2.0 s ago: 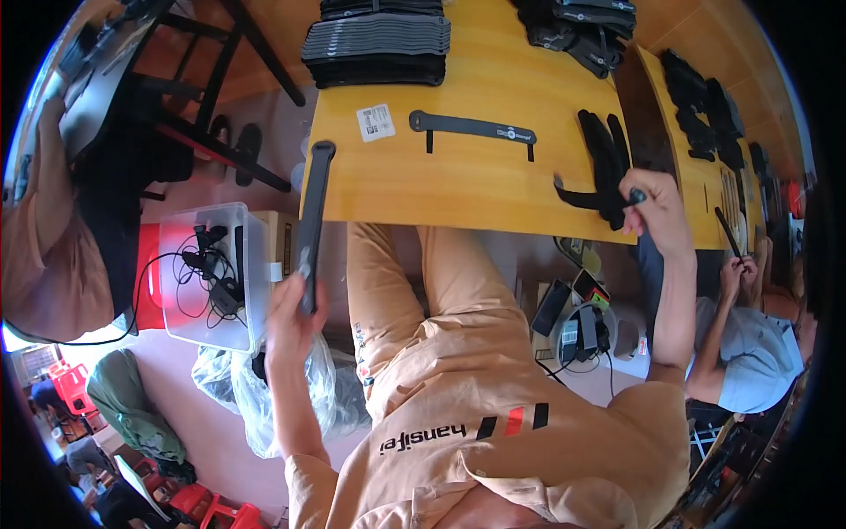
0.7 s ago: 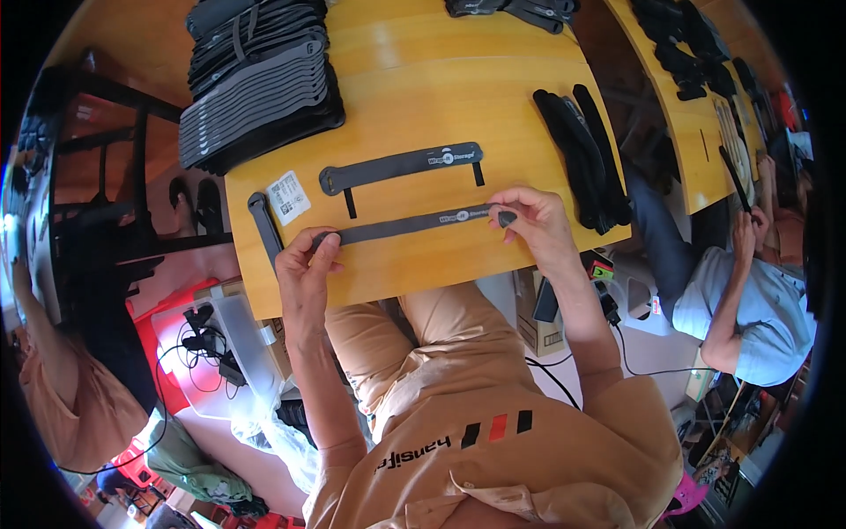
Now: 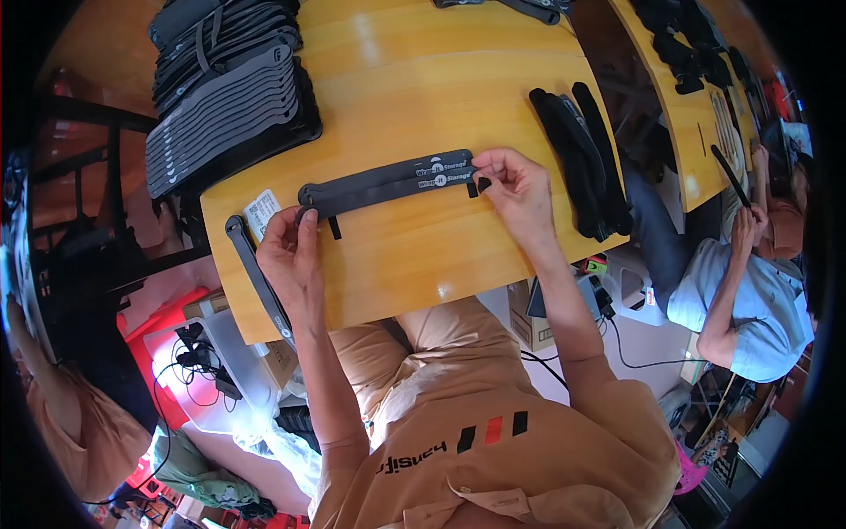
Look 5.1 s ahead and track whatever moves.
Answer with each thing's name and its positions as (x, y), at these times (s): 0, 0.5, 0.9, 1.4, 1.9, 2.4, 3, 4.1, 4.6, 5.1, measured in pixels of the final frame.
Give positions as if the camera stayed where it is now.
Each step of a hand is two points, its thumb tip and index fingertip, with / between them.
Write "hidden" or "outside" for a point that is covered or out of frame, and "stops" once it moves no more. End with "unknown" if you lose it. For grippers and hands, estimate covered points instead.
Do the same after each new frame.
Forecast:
bundle of gray hook-and-loop straps: (258, 280) (258, 280) (258, 280) (258, 280) (258, 280) (258, 280) (258, 280) (258, 280) (258, 280) (274, 266)
left hand: (311, 212)/(309, 212) (312, 205)/(308, 208) (311, 204)/(308, 209) (311, 204)/(307, 207) (310, 202)/(305, 204) (313, 199)/(305, 203) (312, 199)/(304, 201) (400, 203)/(353, 162) (302, 339)/(289, 324) (285, 320)/(309, 310)
right hand: (479, 179)/(476, 162) (479, 174)/(486, 161) (478, 173)/(486, 159) (479, 172)/(487, 157) (476, 168)/(485, 157) (477, 167)/(485, 156) (472, 164)/(481, 155) (421, 207)/(425, 155) (427, 248)/(424, 217) (316, 332)/(302, 309)

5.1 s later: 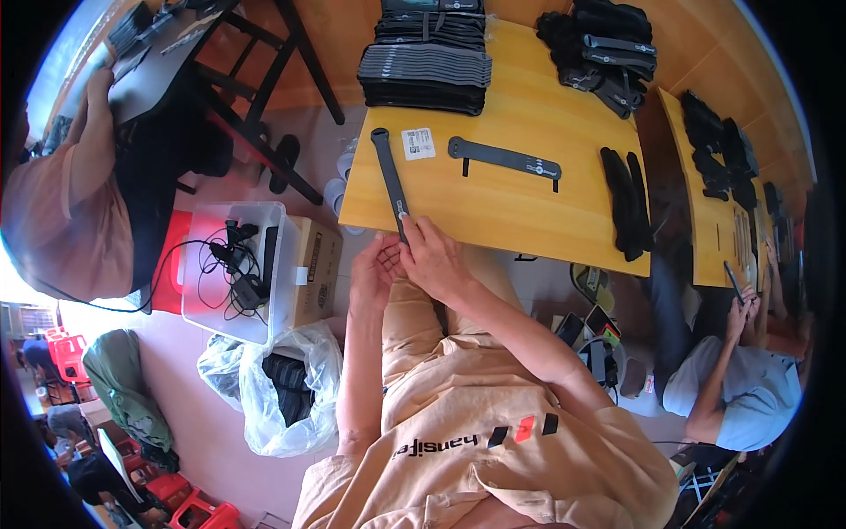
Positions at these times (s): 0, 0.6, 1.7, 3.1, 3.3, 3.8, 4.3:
bundle of gray hook-and-loop straps: (393, 185) (401, 216) (421, 203) (440, 224) (440, 217) (436, 228) (459, 234)
left hand: (374, 232)/(396, 237) (432, 246)/(436, 240) (471, 260)/(460, 238) (467, 271)/(459, 285) (461, 267)/(456, 282) (454, 272)/(454, 290) (459, 281)/(455, 305)
right hand: (401, 247)/(405, 219) (479, 273)/(474, 259) (493, 277)/(490, 269) (477, 272)/(477, 266) (470, 270)/(475, 265) (468, 271)/(472, 267) (476, 287)/(483, 281)

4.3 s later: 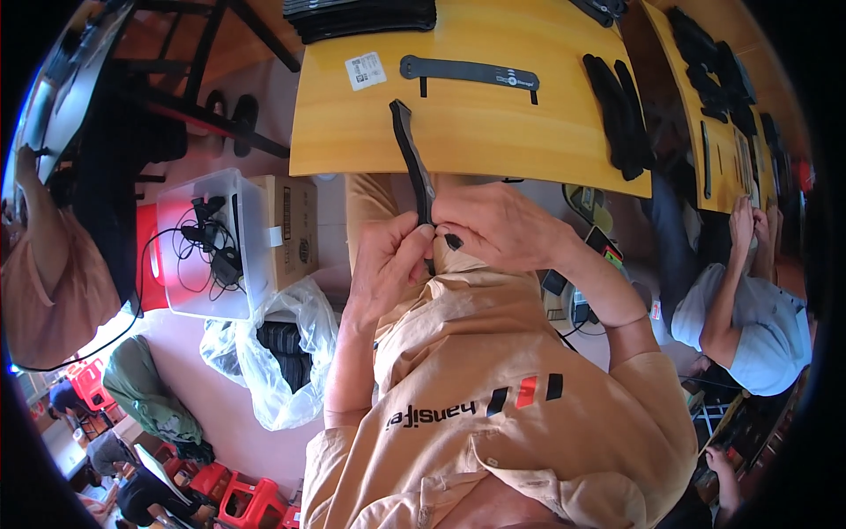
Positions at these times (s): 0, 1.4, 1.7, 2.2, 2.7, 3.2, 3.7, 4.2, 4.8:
bundle of gray hook-and-loop straps: (416, 168) (411, 194) (405, 189) (405, 190) (315, 277) (284, 133) (321, 113) stops
gray strap with white logo: hidden hidden hidden hidden (559, 159) (539, 216) (544, 215) (475, 171) (468, 99)
left hand: (425, 223)/(426, 252) (432, 240)/(427, 276) (424, 231)/(429, 259) (400, 240)/(417, 278) (225, 335)/(229, 347) (280, 183)/(307, 207) (344, 174)/(353, 179) (428, 185)/(428, 182) (408, 91)/(406, 92)
right hand: (446, 228)/(454, 220) (451, 223)/(466, 241) (439, 238)/(438, 244) (415, 258)/(438, 246) (638, 137)/(631, 143) (579, 211)/(582, 206) (560, 215)/(556, 205) (546, 161)/(540, 148) (543, 112)/(540, 104)

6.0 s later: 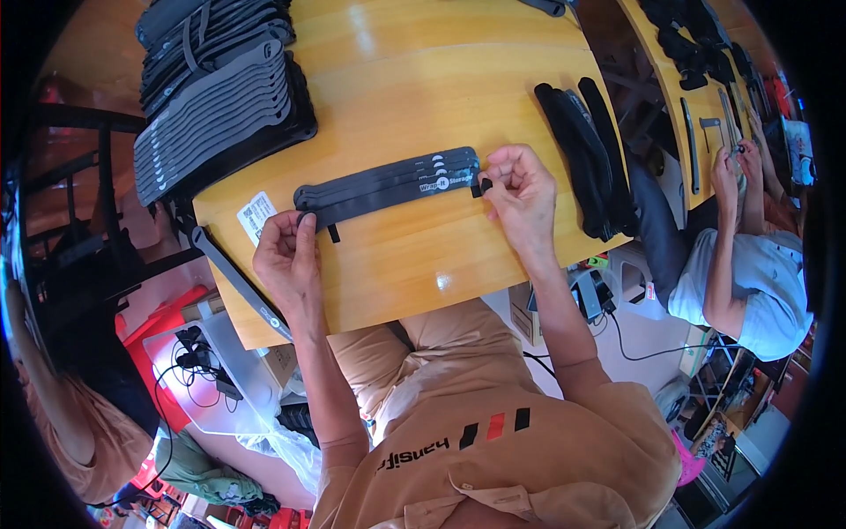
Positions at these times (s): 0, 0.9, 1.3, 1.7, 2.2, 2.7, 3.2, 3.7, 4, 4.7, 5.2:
bundle of gray hook-and-loop straps: (239, 282) (239, 282) (239, 282) (239, 282) (239, 282) (239, 282) (239, 282) (239, 282) (239, 282) (288, 328) (307, 349)
left hand: (309, 216)/(305, 218) (309, 214)/(305, 216) (309, 213)/(306, 217) (309, 212)/(306, 216) (309, 211)/(305, 215) (311, 204)/(299, 204) (384, 221)/(345, 181) (405, 219)/(350, 176) (318, 304)/(276, 285) (321, 356)/(333, 339) (360, 373)/(361, 348)
right hand: (482, 177)/(489, 162) (482, 177)/(493, 161) (482, 176)/(492, 164) (481, 174)/(491, 164) (479, 173)/(488, 166) (479, 167)/(484, 160) (443, 205)/(447, 161) (448, 202)/(463, 154) (441, 233)/(445, 195) (351, 363)/(339, 345) (409, 384)/(396, 388)

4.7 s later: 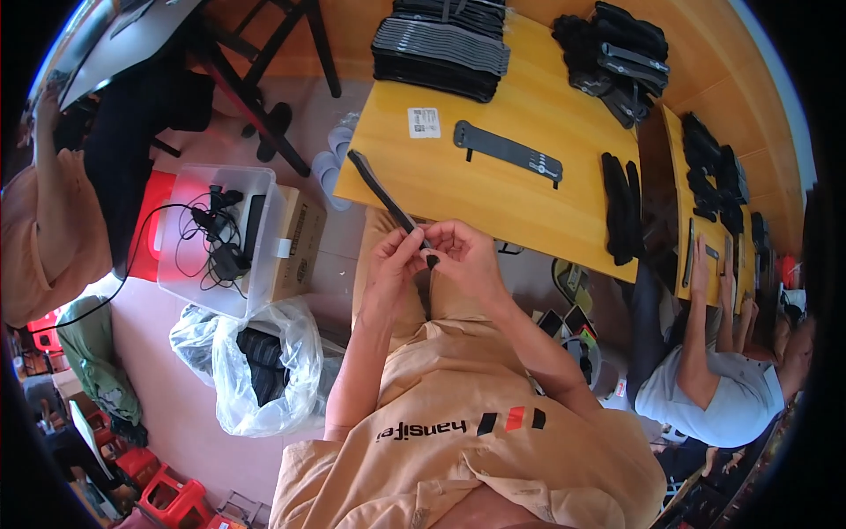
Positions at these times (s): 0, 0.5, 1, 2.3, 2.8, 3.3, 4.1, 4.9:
bundle of gray hook-and-loop straps: (387, 201) (416, 206) (424, 203) (418, 207) (416, 205) (424, 201) (427, 214) (429, 188)
left hand: (409, 229)/(422, 226) (450, 242)/(453, 232) (471, 257)/(462, 240) (477, 267)/(466, 240) (471, 258)/(459, 232) (474, 262)/(466, 239) (464, 260)/(450, 265) (449, 254)/(435, 264)
right hand: (426, 250)/(425, 231) (483, 271)/(479, 260) (489, 277)/(486, 265) (488, 274)/(487, 267) (488, 272)/(486, 264) (485, 273)/(484, 266) (479, 263)/(477, 257) (462, 253)/(466, 246)

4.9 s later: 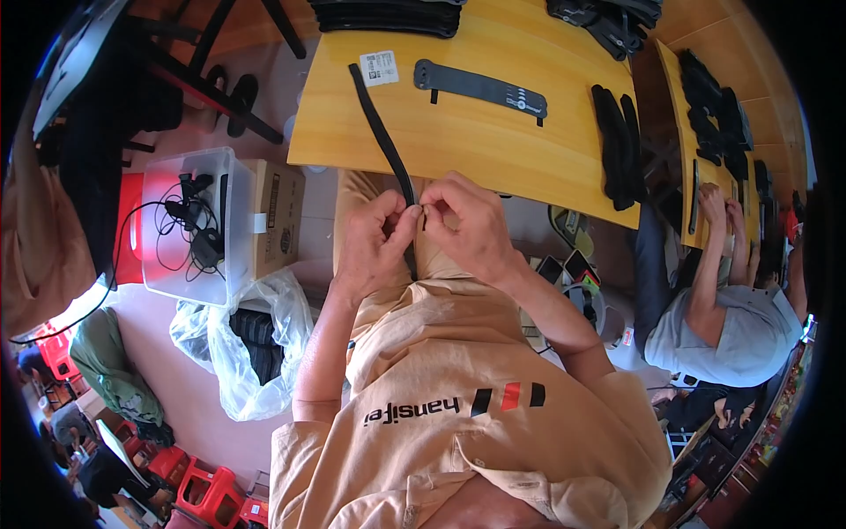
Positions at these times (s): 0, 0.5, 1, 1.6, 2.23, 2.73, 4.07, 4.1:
bundle of gray hook-and-loop straps: (385, 140) (381, 151) (401, 148) (391, 170) (417, 208) (426, 200) (322, 110) (328, 109)
left hand: (415, 211)/(401, 224) (418, 205)/(402, 220) (410, 207)/(398, 220) (393, 239)/(383, 273) (405, 230)/(401, 275) (412, 231)/(417, 270) (311, 159)/(339, 179) (323, 156)/(352, 179)
right hand: (430, 209)/(433, 200) (428, 206)/(430, 199) (422, 211)/(419, 208) (409, 256)/(417, 241) (435, 231)/(444, 248) (416, 238)/(432, 237) (545, 229)/(537, 224) (544, 228)/(538, 223)

